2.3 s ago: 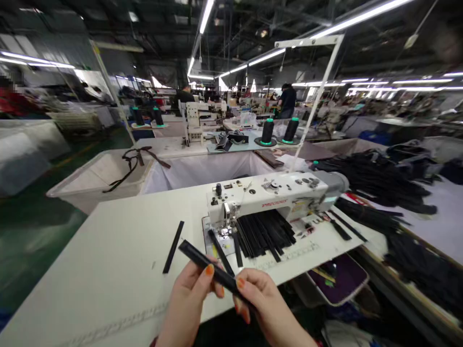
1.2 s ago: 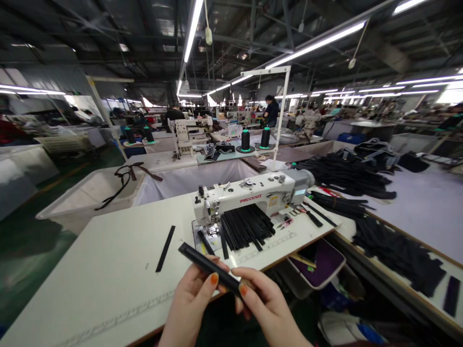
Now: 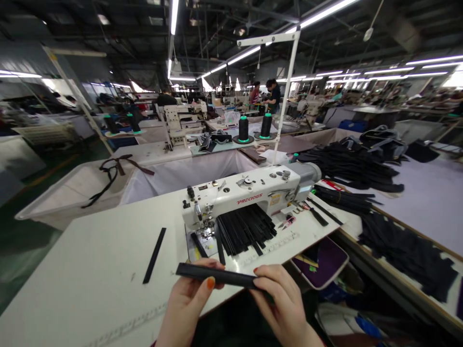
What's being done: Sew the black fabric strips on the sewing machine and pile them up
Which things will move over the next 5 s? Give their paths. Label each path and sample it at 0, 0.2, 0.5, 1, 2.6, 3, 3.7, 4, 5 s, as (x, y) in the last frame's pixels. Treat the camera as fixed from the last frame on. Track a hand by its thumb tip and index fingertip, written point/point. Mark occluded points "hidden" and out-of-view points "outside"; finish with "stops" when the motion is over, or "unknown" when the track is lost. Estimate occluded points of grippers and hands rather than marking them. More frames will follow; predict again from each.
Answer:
black fabric strip: (221, 277) (217, 280) (217, 282) (221, 282) (318, 212) stops
black fabric strip: (202, 251) (202, 251) (202, 251) (202, 251) (202, 251) (196, 253) (203, 261) (202, 255) (202, 249)
left hand: (214, 273)/(213, 264) (205, 278)/(205, 268) (202, 281)/(203, 271) (189, 258)/(205, 254) unknown
right hand: (258, 286)/(253, 285) (253, 289)/(251, 287) (253, 294)/(255, 286) (245, 303)/(246, 310) (284, 235)/(279, 233) (212, 272)/(203, 259) (212, 286)/(210, 279) (210, 276)/(207, 272) (207, 281)/(206, 273)

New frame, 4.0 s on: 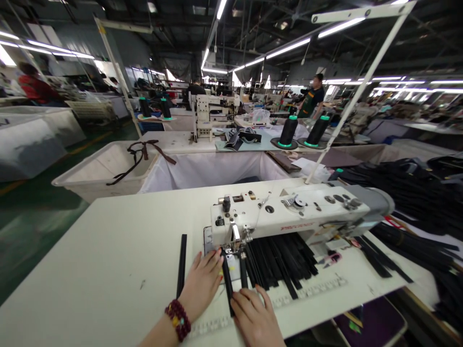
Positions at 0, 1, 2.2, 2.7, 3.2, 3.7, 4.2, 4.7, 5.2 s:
black fabric strip: (228, 284) (228, 275) (224, 257) (222, 247) (218, 266) (211, 295) (230, 285) (228, 282) (230, 289)
left hand: (218, 274)/(226, 260) (218, 277)/(226, 264) (217, 266)/(223, 258) (216, 261)/(222, 253) unknown
right hand: (236, 316)/(229, 304) (228, 316)/(228, 305) (228, 262)/(222, 257) (242, 312)/(233, 300) (244, 311)/(234, 304) outside (223, 324)/(225, 316) (226, 312)/(225, 306) (230, 324)/(228, 312)

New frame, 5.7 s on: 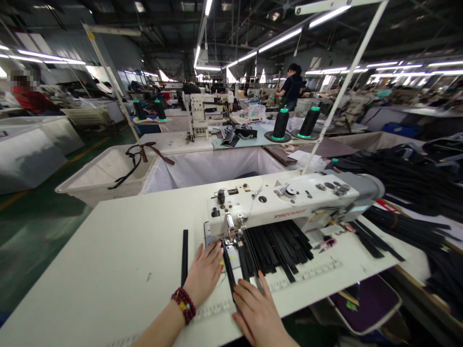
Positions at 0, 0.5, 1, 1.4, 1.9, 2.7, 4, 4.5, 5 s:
black fabric strip: (229, 271) (225, 254) (223, 248) (223, 247) (222, 246) (193, 248) stops
black fabric strip: (244, 263) (244, 263) (243, 259) (242, 255) (241, 251) (244, 290) (228, 267) stops
left hand: (220, 264)/(225, 251) (219, 258)/(223, 246) (219, 257)/(223, 246) (220, 256)/(223, 243) (215, 238)/(222, 239) (224, 293)/(236, 274) (218, 261)/(225, 249) unknown
right hand: (235, 306)/(230, 297) (227, 281)/(225, 273) (226, 260)/(221, 254) (226, 259)/(221, 251) (237, 271)/(231, 267) (259, 308)/(245, 294) (221, 292)/(226, 279) unknown

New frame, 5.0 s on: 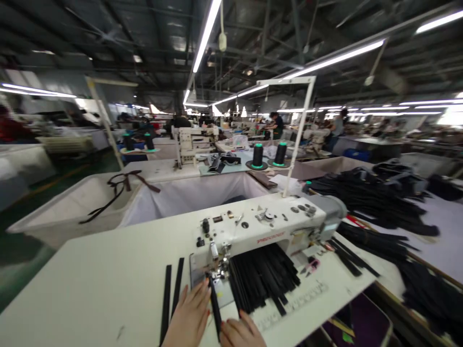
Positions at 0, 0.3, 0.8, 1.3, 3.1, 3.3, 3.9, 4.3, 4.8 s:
black fabric strip: (216, 308) (213, 304) (212, 288) (209, 282) hidden (183, 275) (218, 330) (217, 316) (217, 314)
left hand: (202, 309)/(214, 293) (203, 302)/(212, 286) (205, 295)/(210, 281) (206, 290)/(210, 286) unknown
right hand: (218, 340)/(215, 338) outside/(216, 330) (216, 312)/(211, 305) (212, 292)/(210, 289) (220, 337)/(214, 326) (221, 343)/(212, 332) outside outside/(219, 345) outside

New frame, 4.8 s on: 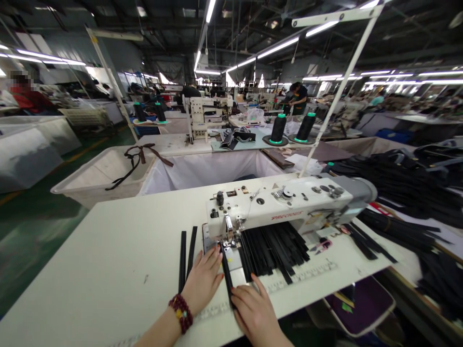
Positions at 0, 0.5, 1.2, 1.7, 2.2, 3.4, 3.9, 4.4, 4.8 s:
black fabric strip: (191, 252) (191, 252) (191, 252) (191, 252) (191, 252) (177, 250) (175, 262) stops
black fabric strip: (227, 275) (226, 269) (222, 253) (220, 251) (219, 246) (185, 249) (183, 254) stops
black fabric strip: (182, 262) (182, 262) (182, 262) (182, 262) (182, 262) (170, 251) (169, 262) stops
black fabric strip: hidden hidden hidden hidden hidden hidden (272, 252) (228, 288) (229, 281)
left hand: (219, 273)/(224, 257) (219, 272)/(225, 256) (218, 263)/(223, 251) (217, 262)/(222, 249) (213, 243)/(220, 239) (187, 284)/(194, 263) (211, 299)/(221, 278) (212, 282)/(219, 282) (219, 277)/(225, 261)
right hand: (235, 304)/(229, 301) (233, 289)/(227, 290) (224, 261)/(221, 263) (223, 258)/(218, 250) (224, 261)/(220, 256) (260, 259)/(253, 253) (277, 264)/(270, 259) (251, 320)/(242, 306) (243, 316)/(232, 307)

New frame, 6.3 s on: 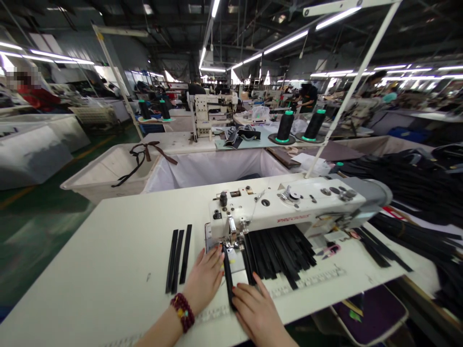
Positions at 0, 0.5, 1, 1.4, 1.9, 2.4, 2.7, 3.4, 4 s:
black fabric strip: (229, 278) (228, 276) (226, 261) (224, 254) (222, 250) (207, 273) (195, 292) (228, 275) (227, 266)
left hand: (220, 271)/(226, 256) (220, 273)/(226, 258) (221, 263)/(224, 251) (221, 260)/(224, 251) (216, 252)/(223, 247) unknown
right hand: (233, 308)/(231, 303) (232, 307)/(231, 302) (229, 282)/(226, 278) (228, 265)/(223, 260) (226, 261)/(222, 255) (229, 262)/(225, 258) (209, 336)/(195, 333) (234, 311)/(225, 303) (230, 298)/(226, 289)

